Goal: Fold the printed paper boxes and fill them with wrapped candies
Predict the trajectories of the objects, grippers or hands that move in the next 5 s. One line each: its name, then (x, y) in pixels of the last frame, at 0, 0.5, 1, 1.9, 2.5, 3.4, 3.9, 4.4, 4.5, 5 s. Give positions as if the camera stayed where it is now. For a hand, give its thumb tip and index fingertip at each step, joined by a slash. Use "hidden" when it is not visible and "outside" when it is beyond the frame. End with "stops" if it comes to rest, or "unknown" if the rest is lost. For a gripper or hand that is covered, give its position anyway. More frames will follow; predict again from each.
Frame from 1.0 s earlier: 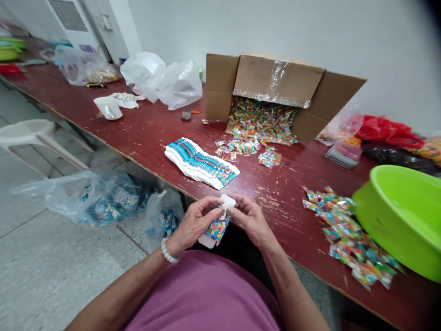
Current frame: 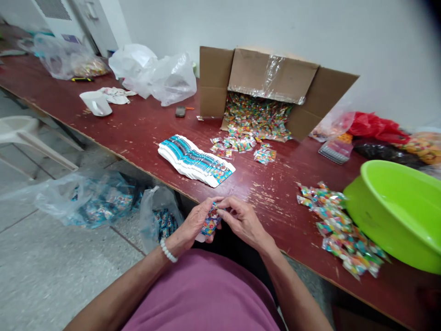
blue printed paper box: (211, 222) (191, 233) (190, 216) (207, 223) (204, 223) (203, 229) (205, 229) (165, 211) hidden hidden
colorful wrapped candy: hidden (258, 152) (244, 176) hidden hidden hidden hidden hidden hidden hidden
left hand: (213, 198)/(224, 200) (194, 223)/(190, 222) (195, 217)/(197, 215) (212, 204)/(220, 203) (207, 202)/(218, 202) (209, 200)/(223, 208) (210, 201)/(223, 216) (162, 190)/(164, 187) (155, 186)/(152, 181) (220, 185)/(218, 171)
right hand: (219, 213)/(215, 215) (260, 157)/(259, 153) (245, 177)/(247, 179) (212, 210)/(216, 202) (211, 206)/(210, 206) (211, 216)/(214, 221) (213, 219)/(211, 224) (223, 216)/(223, 207) (222, 218)/(221, 211) (225, 172)/(234, 167)

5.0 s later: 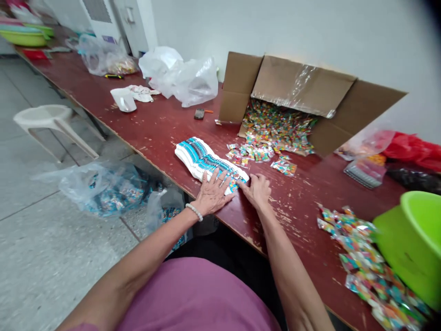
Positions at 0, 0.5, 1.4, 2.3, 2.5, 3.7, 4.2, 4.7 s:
blue printed paper box: (234, 185) (242, 192) (234, 232) (235, 221) (231, 230) (225, 233) (224, 232) (183, 255)
left hand: (234, 194)/(232, 178) (237, 196)/(233, 178) (243, 252)/(248, 241) (237, 223)/(227, 196) (234, 220)/(233, 209) (232, 210)/(238, 226) (232, 220)/(232, 217) (183, 260)/(189, 247)
right hand: (239, 180)/(249, 175) (255, 182)/(256, 183) (245, 205)/(242, 198) (244, 212)/(247, 202) (245, 212)/(244, 217) (236, 215)/(234, 216) (261, 183)/(258, 180) unknown

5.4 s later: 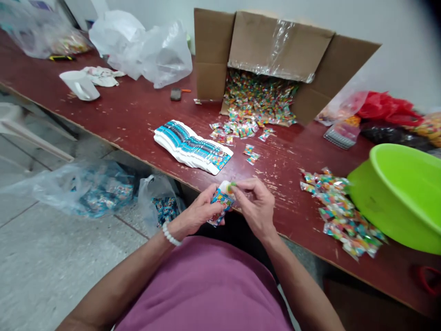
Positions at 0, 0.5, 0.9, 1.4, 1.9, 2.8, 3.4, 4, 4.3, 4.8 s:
blue printed paper box: (220, 204) (216, 209) (212, 213) (212, 211) (212, 215) (207, 220) hidden hidden hidden hidden
blue printed paper box: hidden hidden hidden hidden hidden hidden (217, 159) (218, 160) (222, 160) (221, 191)
colorful wrapped candy: (230, 188) (222, 199) (219, 199) hidden hidden hidden hidden hidden hidden hidden
left hand: (229, 207)/(229, 197) (223, 214)/(228, 202) (216, 190)/(228, 204) (216, 187)/(226, 198) (215, 185)/(227, 185) (212, 201)/(221, 192) (182, 167)/(183, 159) (215, 170)/(207, 160) (216, 170)/(208, 159) (215, 183)/(238, 197)
right hand: (234, 189)/(235, 190) (226, 197)/(226, 200) (223, 199)/(221, 198) (228, 196)/(222, 191) (224, 198)/(219, 199) (216, 219)/(213, 209) (220, 216)/(217, 211) (226, 155)/(232, 152) (232, 152)/(236, 153) (239, 175)/(242, 176)

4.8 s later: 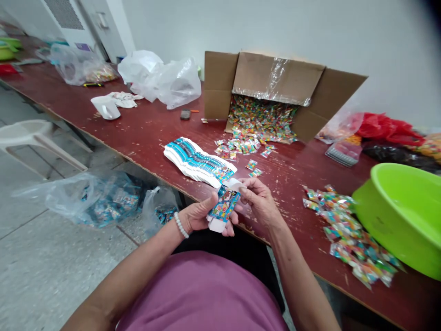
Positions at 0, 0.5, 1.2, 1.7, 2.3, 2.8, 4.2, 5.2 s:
blue printed paper box: (224, 204) (214, 196) (220, 201) (220, 209) (217, 213) (220, 213) (212, 228) (198, 224)
blue printed paper box: hidden (246, 190) (259, 211) stops
colorful wrapped candy: (255, 173) (255, 173) (255, 173) (255, 173) (255, 173) (255, 173) (255, 173) (236, 191)
left hand: (219, 196)/(240, 212) (220, 186)/(225, 197) (231, 210)/(231, 209) (235, 216)/(232, 216) (229, 215)/(228, 218) (221, 213)/(216, 194) (217, 203)/(228, 207) (205, 229)/(209, 216)
right hand: (241, 190)/(244, 190) (263, 192)/(264, 192) (249, 196)/(249, 187) (228, 205)/(232, 210) (226, 203)/(228, 196) (228, 200)/(228, 196) (222, 218)/(220, 220) (241, 185)/(244, 185)

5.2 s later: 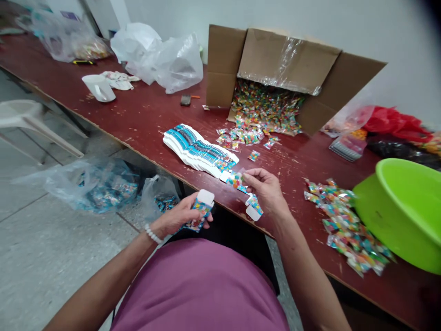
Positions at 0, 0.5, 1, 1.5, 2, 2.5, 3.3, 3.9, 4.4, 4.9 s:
blue printed paper box: (199, 212) (210, 215) (210, 216) (207, 219) (202, 214) (202, 209) (221, 212) (213, 220) (212, 222) (206, 220)
colorful wrapped candy: (238, 181) (225, 195) (225, 198) (263, 193) hidden hidden hidden hidden hidden hidden
left hand: (205, 218)/(209, 205) (216, 224)/(224, 206) (218, 225)/(223, 208) (215, 226)/(219, 211) (210, 217)/(211, 206) (211, 212)/(212, 199) (230, 216)/(231, 203) (216, 190)/(230, 194) (215, 190)/(235, 200) (209, 198)/(220, 192)
right hand: (244, 174)/(246, 175) (231, 185)/(234, 187) (232, 188)/(233, 191) (274, 186)/(271, 189) (265, 154)/(264, 153) (256, 152)/(259, 157) (232, 202)/(229, 205) (225, 203)/(222, 204) (220, 209)/(223, 210) (212, 223)/(212, 205)

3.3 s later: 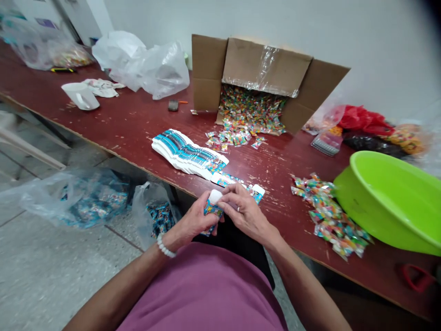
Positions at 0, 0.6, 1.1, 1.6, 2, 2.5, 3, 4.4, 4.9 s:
blue printed paper box: (212, 212) (205, 220) (205, 223) (199, 222) hidden hidden hidden hidden hidden
blue printed paper box: (229, 182) (229, 182) (229, 182) (229, 182) (229, 182) (227, 182) (214, 210) (219, 201) (214, 213)
left hand: (221, 216)/(222, 202) (207, 191)/(220, 194) (205, 191)/(226, 200) (200, 200)/(211, 193) (161, 186)/(159, 177) (213, 184)/(216, 170) (225, 212)/(231, 216) (224, 206)/(211, 186) (220, 208)/(212, 197)
right hand: (222, 201)/(219, 204) (215, 203)/(213, 205) (210, 209)/(214, 210) (204, 224)/(203, 207) (250, 188)/(252, 180) (233, 183)/(234, 178) (223, 190)/(214, 184) (227, 194)/(227, 184) (221, 193)/(222, 196)

